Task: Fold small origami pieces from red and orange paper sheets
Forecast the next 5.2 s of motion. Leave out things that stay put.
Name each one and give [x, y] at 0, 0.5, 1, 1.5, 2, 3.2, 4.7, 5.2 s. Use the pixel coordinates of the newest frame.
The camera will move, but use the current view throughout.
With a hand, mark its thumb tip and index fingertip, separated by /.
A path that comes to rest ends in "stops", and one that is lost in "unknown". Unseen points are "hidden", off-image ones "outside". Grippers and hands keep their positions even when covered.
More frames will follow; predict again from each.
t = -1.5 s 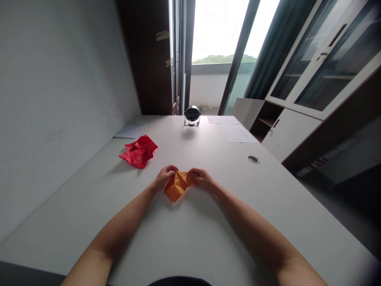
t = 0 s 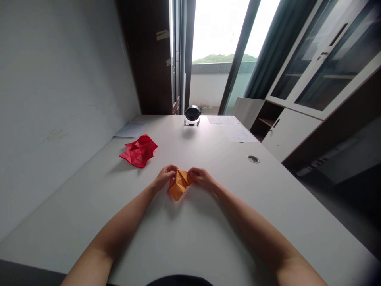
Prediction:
orange origami paper: [179, 184] [180, 183] [180, 183] [180, 184] [180, 184] [179, 183] [178, 182] [180, 174]

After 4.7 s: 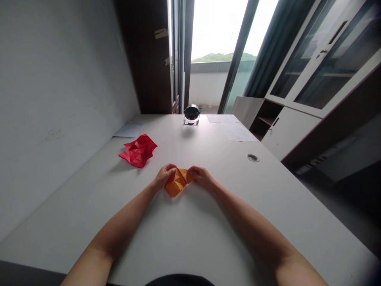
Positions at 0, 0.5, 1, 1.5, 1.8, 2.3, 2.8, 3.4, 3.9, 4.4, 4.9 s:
orange origami paper: [177, 181] [180, 173] [181, 169] [182, 170] [184, 166] stops
right hand: [190, 173]/[188, 174] [192, 169]/[190, 170] [192, 169]/[189, 167] [192, 169]/[188, 168] [195, 166]/[192, 165] [194, 166]/[192, 164] [193, 168]/[190, 168] [195, 164]/[194, 159] [191, 167]/[191, 165] [190, 168]/[188, 167] [190, 168]/[189, 168]

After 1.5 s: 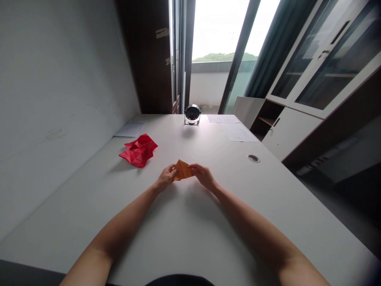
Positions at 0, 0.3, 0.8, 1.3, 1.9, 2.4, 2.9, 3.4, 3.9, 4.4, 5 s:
left hand: [179, 169]/[182, 167] [180, 170]/[182, 169] [178, 168]/[178, 162] [181, 172]/[182, 163] [178, 170]/[181, 163] [178, 169]/[182, 163] [179, 169]/[183, 165] [179, 169]/[184, 166] [186, 177]/[187, 166] unknown
right hand: [193, 169]/[189, 168] [196, 166]/[193, 165] [195, 166]/[193, 164] [193, 168]/[191, 169] [196, 165]/[195, 159] [192, 167]/[192, 165] [190, 168]/[189, 167] [191, 168]/[190, 168] [191, 172]/[189, 171] [190, 175]/[189, 174] [191, 172]/[189, 170]

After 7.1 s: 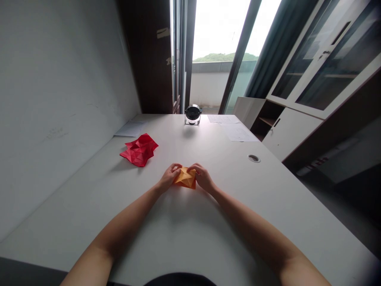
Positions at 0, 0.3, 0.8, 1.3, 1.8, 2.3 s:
right hand: [194, 173]/[188, 173] [193, 173]/[188, 172] [190, 171]/[190, 163] [188, 177]/[187, 166] [191, 177]/[188, 176] [193, 176]/[191, 177]

